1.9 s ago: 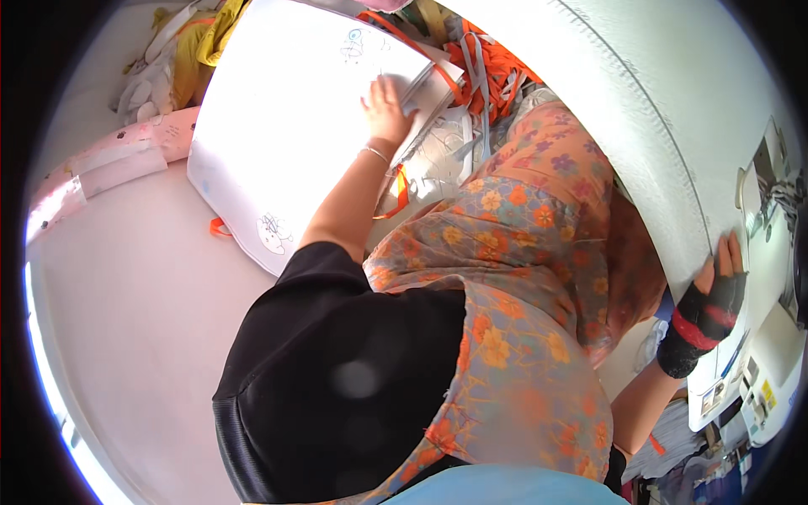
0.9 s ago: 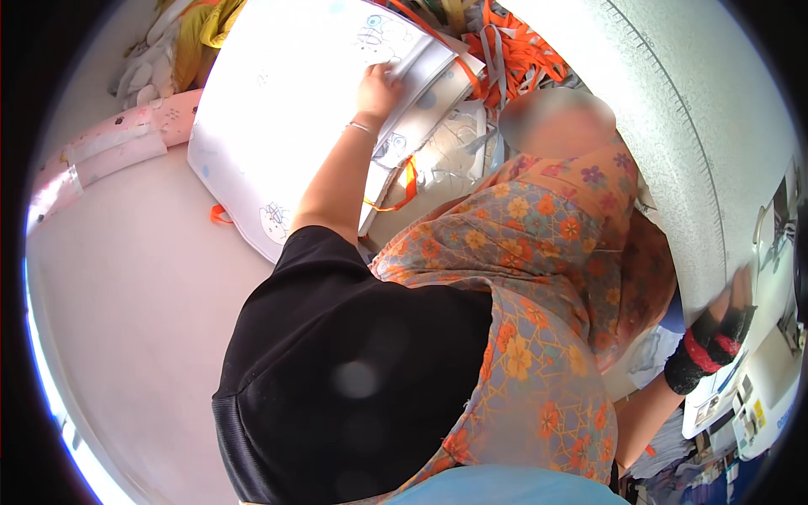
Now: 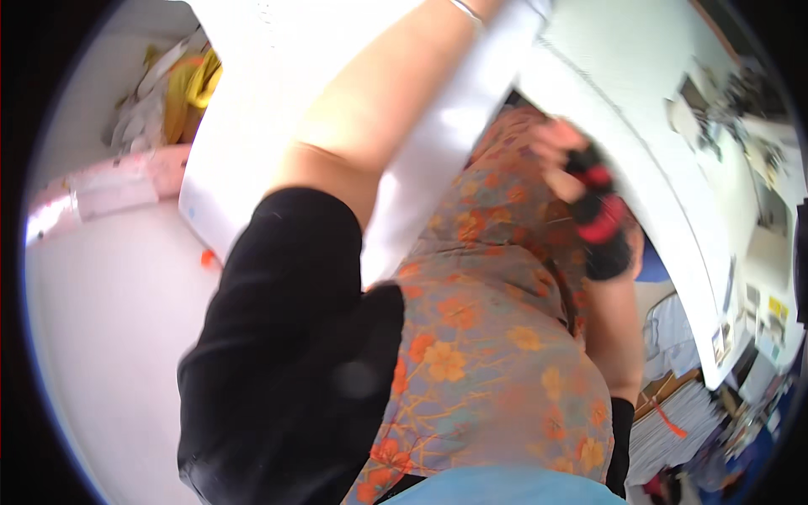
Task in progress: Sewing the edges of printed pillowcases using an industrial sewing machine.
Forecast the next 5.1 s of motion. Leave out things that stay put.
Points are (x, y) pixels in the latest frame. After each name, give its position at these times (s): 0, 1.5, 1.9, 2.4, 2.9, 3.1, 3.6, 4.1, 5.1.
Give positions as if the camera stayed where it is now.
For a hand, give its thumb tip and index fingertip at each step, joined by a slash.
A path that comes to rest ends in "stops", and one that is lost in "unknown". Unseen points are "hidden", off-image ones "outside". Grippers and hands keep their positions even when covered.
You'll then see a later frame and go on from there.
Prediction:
pale lavender puppy-print pillowcase: (322, 82) (656, 119) (624, 105) (667, 136) (619, 128) (629, 135) (604, 178) (646, 208) (484, 96)
left hand: outside (674, 42)/(669, 34) (655, 28)/(644, 22) (682, 39)/(673, 29) (662, 45)/(657, 37) (668, 54)/(662, 42) (665, 124)/(678, 103) (689, 138)/(699, 116) outside
right hand: (552, 166)/(546, 130) (611, 183)/(639, 156) (610, 176)/(614, 169) (611, 172)/(609, 186) (585, 177)/(581, 189) (582, 191)/(594, 176) (538, 241)/(534, 214) (567, 254)/(562, 229) (589, 293)/(593, 251)

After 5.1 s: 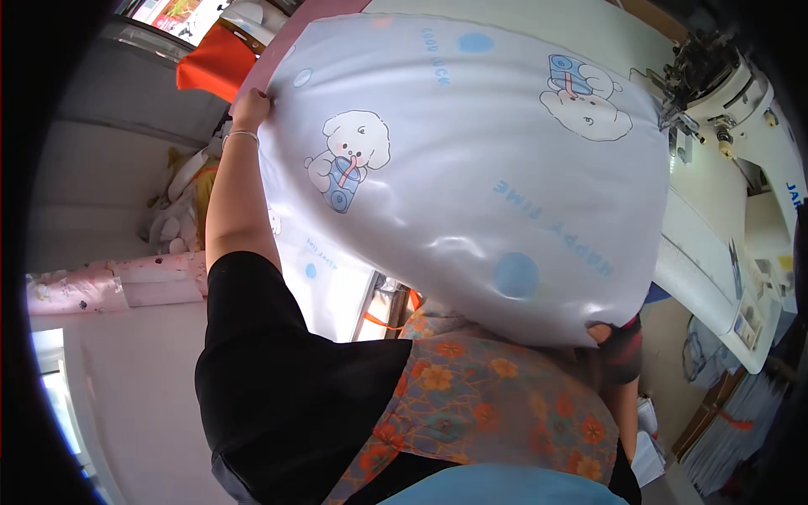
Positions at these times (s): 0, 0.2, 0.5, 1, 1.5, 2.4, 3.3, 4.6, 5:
pale lavender puppy-print pillowcase: (461, 196) (464, 186) (449, 171) (464, 252) (492, 249) (509, 139) (514, 205) (559, 153) (533, 192)
left hand: (269, 98)/(261, 98) (268, 86)/(267, 84) (272, 85)/(269, 82) (626, 173)/(642, 146) (634, 193)/(641, 176) (631, 171)/(642, 153) (625, 189)/(644, 156) (612, 206)/(629, 218) (581, 302)/(598, 297)
right hand: (585, 336)/(586, 298) (592, 335)/(602, 290) (562, 335)/(574, 283) (562, 339)/(566, 314) (550, 325)/(545, 305) (555, 283)/(554, 255) (618, 292)/(606, 257) (602, 269)/(591, 260) (613, 264)/(604, 255)

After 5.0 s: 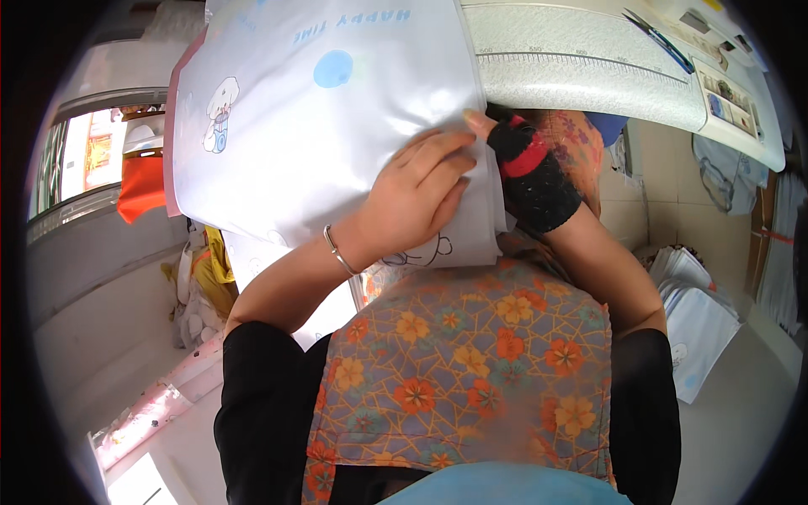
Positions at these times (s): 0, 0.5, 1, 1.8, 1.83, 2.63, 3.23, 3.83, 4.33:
pale lavender puppy-print pillowcase: (322, 126) (286, 123) (292, 99) (285, 83) (287, 82) (284, 138) (304, 133) (263, 103) (299, 90)
left hand: (458, 183)/(469, 166) (437, 39)/(434, 10) (450, 16)/outside (441, 34)/(438, 7) (439, 49)/(440, 21) (227, 233)/(240, 206) (301, 207)/(307, 192) unknown
right hand: (478, 123)/(467, 120) (448, 227)/(446, 217) (448, 177)/(448, 168) (438, 135)/(438, 129) (439, 132)/(440, 119) (540, 54)/(519, 41) (549, 52)/(530, 37) (522, 88)/(513, 63) (452, 130)/(469, 104)

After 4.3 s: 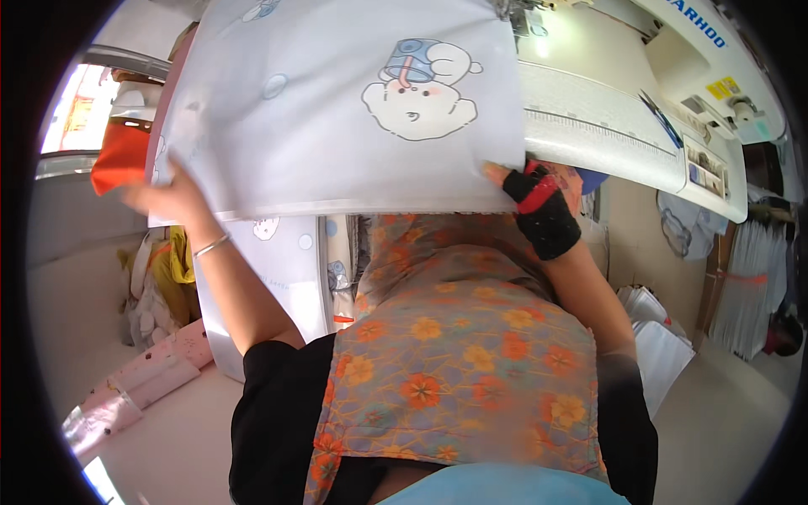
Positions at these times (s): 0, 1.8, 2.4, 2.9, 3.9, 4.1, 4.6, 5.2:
pale lavender puppy-print pillowcase: (341, 95) (353, 59) (353, 25) (294, 68) (375, 185) (374, 187) (366, 170) (388, 210)
left hand: (185, 150)/(157, 165) (240, 134)/(260, 100) (244, 75)/(261, 52) (270, 172)/(275, 158) (501, 64)/(498, 32) (494, 74)/(493, 39) (419, 75)/(416, 38) (499, 100)/(498, 56)
right hand: (487, 170)/(498, 148) (500, 134)/(496, 103) (483, 78)/(492, 39) (478, 160)/(475, 126) (455, 215)/(453, 186) (450, 229)/(449, 202) (448, 237)/(444, 207) (478, 253)/(470, 230)

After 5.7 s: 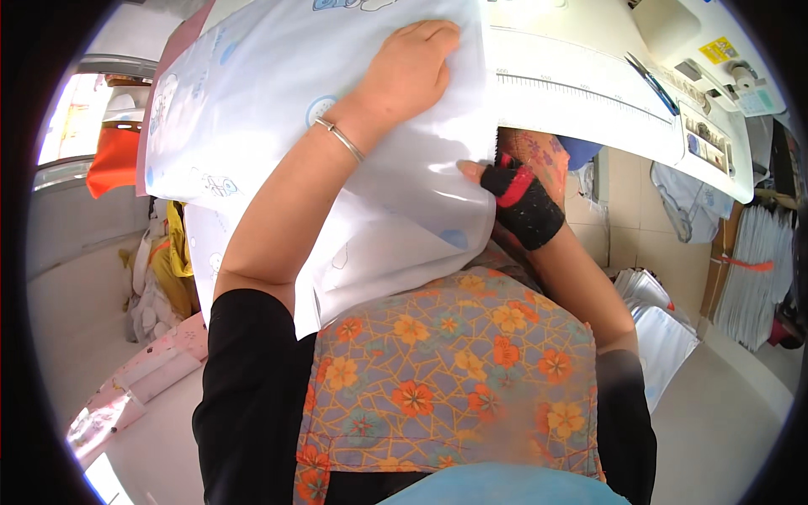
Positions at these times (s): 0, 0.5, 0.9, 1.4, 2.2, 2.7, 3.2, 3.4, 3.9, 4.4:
pale lavender puppy-print pillowcase: (353, 177) (315, 126) (313, 104) (306, 87) (318, 73) (324, 77) (324, 69) (321, 53) (318, 20) (279, 48)
left hand: (455, 60)/(453, 40) (477, 68)/(477, 31) (473, 53)/(473, 28) (473, 54)/(470, 22) (467, 90)/(471, 45) (400, 134)/(417, 107) (234, 157)/(236, 124) (219, 145)/(231, 108) (221, 92)/(238, 66) (234, 142)/(248, 116)
right hand: (463, 169)/(453, 161) (466, 173)/(460, 165) (456, 196)/(452, 190) (455, 191)/(449, 170) (467, 149)/(463, 141) (523, 137)/(518, 113) (497, 130)/(470, 103) (489, 116)/(462, 81) (446, 60)/(449, 18) (450, 45)/(451, 10)

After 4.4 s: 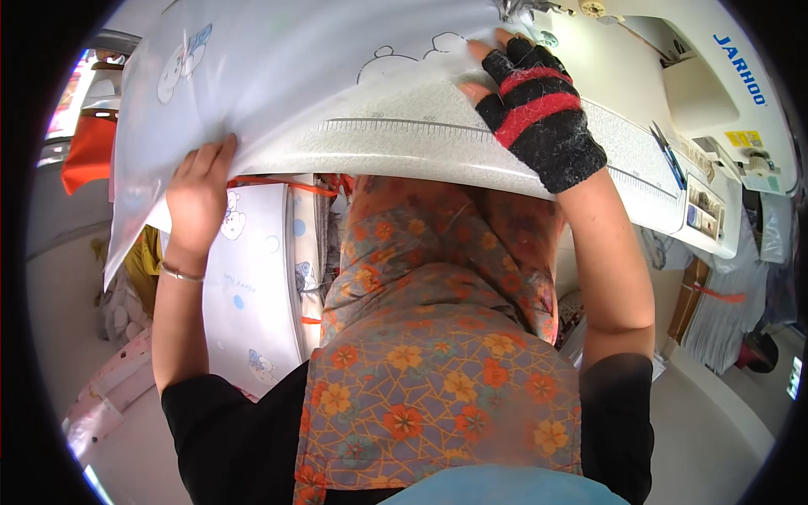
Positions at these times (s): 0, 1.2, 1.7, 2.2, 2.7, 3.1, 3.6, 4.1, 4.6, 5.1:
pale lavender puppy-print pillowcase: (271, 63) (329, 169) (340, 194) (305, 130) (299, 123) (318, 131) (313, 118) (311, 84) (322, 109) (321, 80)
left hand: (214, 168)/(230, 138) (453, 258)/(462, 234) (495, 70)/(496, 33) (507, 96)/(503, 52) (487, 80)/(491, 51) (506, 124)/(503, 76) (506, 117)/(502, 72) (493, 153)/(500, 103) (452, 179)/(484, 145) (205, 162)/(216, 126)
right hand: (470, 84)/(480, 43) (441, 241)/(439, 213) (433, 218)/(429, 196) (438, 245)/(430, 229) (469, 207)/(482, 174) (464, 248)/(464, 235) (461, 246)/(451, 234) (472, 194)/(460, 193) (525, 193)/(528, 165) (501, 186)/(493, 153)

